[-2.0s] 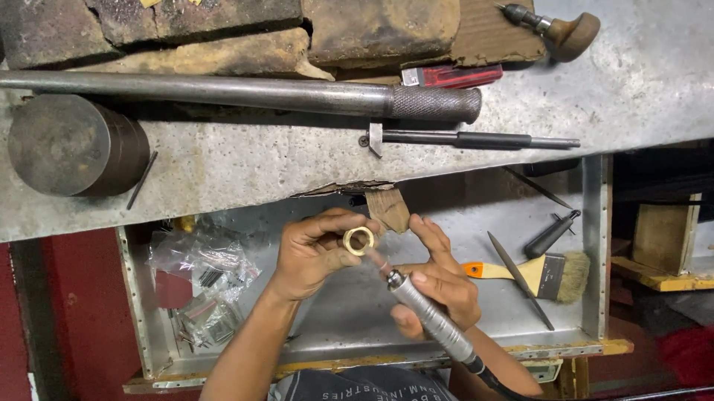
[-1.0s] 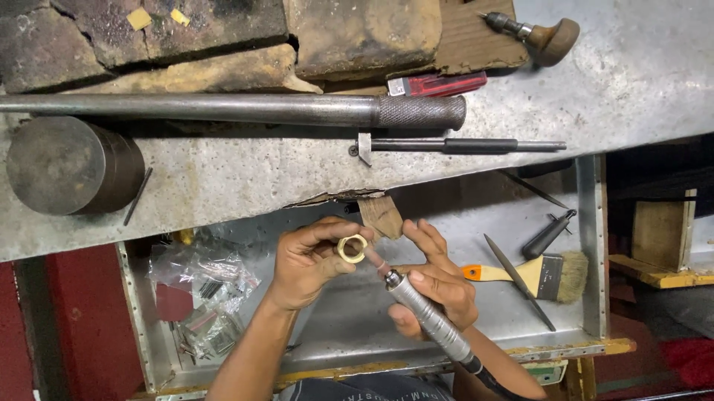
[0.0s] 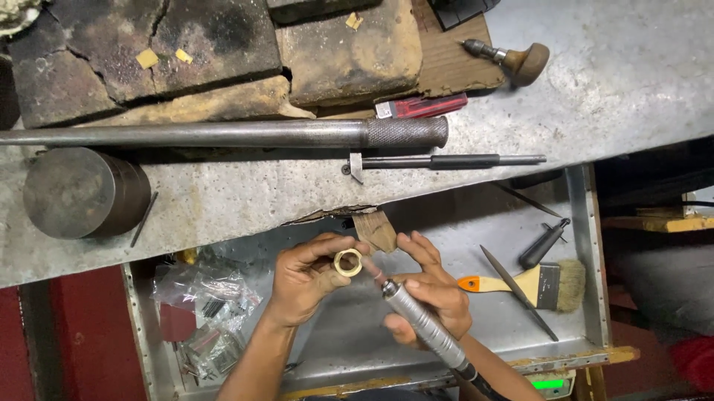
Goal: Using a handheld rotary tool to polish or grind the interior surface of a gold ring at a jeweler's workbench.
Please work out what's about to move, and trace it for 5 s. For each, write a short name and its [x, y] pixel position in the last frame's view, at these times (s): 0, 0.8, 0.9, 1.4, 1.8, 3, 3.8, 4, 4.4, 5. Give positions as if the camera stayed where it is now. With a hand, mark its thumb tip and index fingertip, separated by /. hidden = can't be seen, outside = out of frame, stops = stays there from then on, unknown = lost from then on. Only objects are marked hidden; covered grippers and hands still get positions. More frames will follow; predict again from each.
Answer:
right hand: [390, 326]/[404, 284] [386, 336]/[400, 292] [387, 331]/[403, 291] [384, 335]/[390, 300] [396, 324]/[405, 289] [393, 328]/[407, 288] [390, 336]/[400, 292] [394, 328]/[405, 287] [389, 335]/[403, 291] [396, 336]/[408, 297]

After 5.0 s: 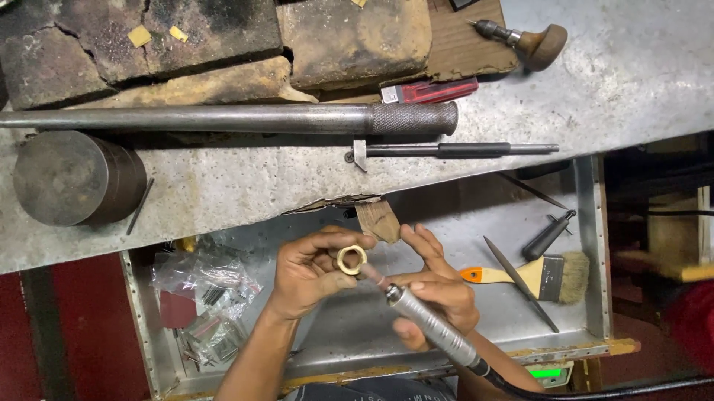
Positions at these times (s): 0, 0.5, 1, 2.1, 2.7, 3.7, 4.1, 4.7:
left hand: [358, 281]/[354, 241] [354, 273]/[356, 236] [353, 272]/[357, 236] [352, 274]/[356, 237] [350, 270]/[355, 237] [352, 272]/[355, 236] [350, 267]/[355, 237] [347, 265]/[352, 235]
right hand: [399, 329]/[412, 290] [390, 319]/[406, 276] [391, 323]/[408, 281] [393, 324]/[408, 282] [390, 333]/[402, 287] [395, 327]/[409, 289] [396, 312]/[412, 275] [394, 313]/[409, 277]

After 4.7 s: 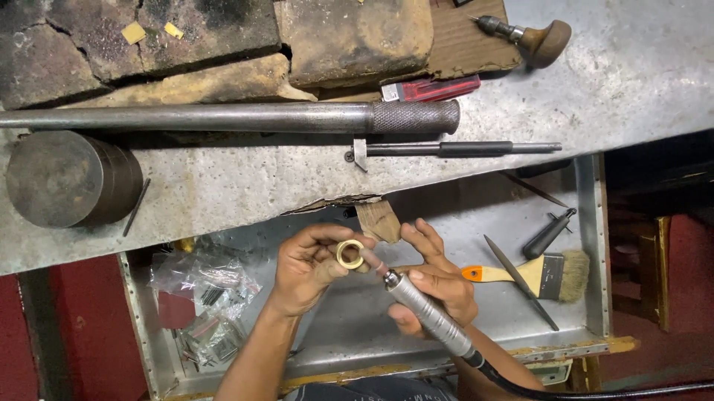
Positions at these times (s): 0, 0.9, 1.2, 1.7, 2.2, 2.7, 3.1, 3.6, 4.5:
right hand: [394, 314]/[410, 277] [397, 328]/[407, 290] [396, 329]/[409, 289] [395, 321]/[411, 281] [390, 331]/[401, 283] [385, 325]/[406, 282] [384, 327]/[406, 285] [386, 335]/[401, 285] [395, 313]/[413, 278]

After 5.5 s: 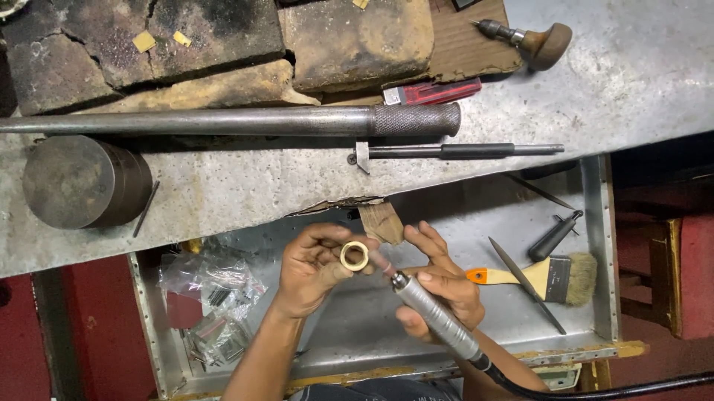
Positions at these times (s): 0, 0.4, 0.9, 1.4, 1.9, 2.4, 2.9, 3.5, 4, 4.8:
left hand: [351, 268]/[347, 235] [358, 278]/[359, 240] [354, 273]/[358, 237] [359, 280]/[358, 239] [356, 276]/[359, 239] [362, 284]/[360, 240] [356, 276]/[362, 237] [363, 282]/[363, 241] [355, 275]/[361, 238] [352, 270]/[362, 238]
right hand: [403, 316]/[420, 278] [396, 336]/[404, 289] [400, 326]/[414, 283] [400, 332]/[410, 292] [400, 323]/[414, 285] [402, 333]/[412, 294] [399, 325]/[414, 284] [400, 334]/[409, 291] [400, 326]/[413, 284] [400, 326]/[412, 284]

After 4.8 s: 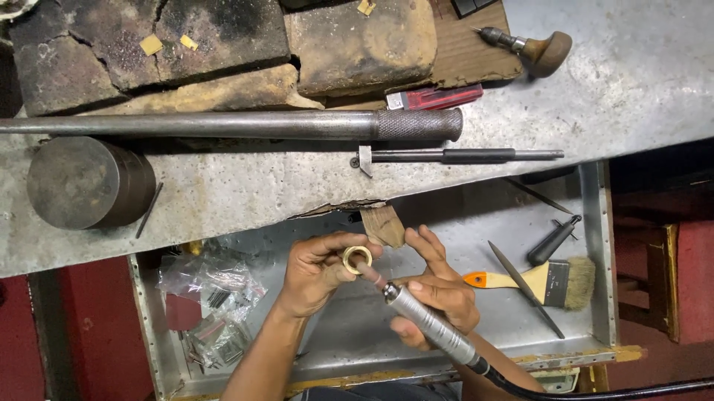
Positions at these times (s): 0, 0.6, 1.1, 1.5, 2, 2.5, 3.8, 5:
silver rotary tool handpiece: [428, 322] [436, 324] [432, 321] [430, 317] [432, 313] [424, 316] [423, 324] [443, 323]
left hand: [354, 272]/[364, 240] [355, 275]/[358, 242] [356, 276]/[363, 239] [354, 271]/[364, 239] [352, 268]/[364, 236] [353, 269]/[365, 237] [349, 268]/[363, 236] [359, 290]/[344, 252]
right hand: [401, 328]/[413, 287] [407, 338]/[413, 290] [400, 327]/[415, 287] [400, 324]/[412, 277] [400, 315]/[418, 278] [392, 322]/[412, 283] [392, 333]/[405, 286] [416, 322]/[428, 288]

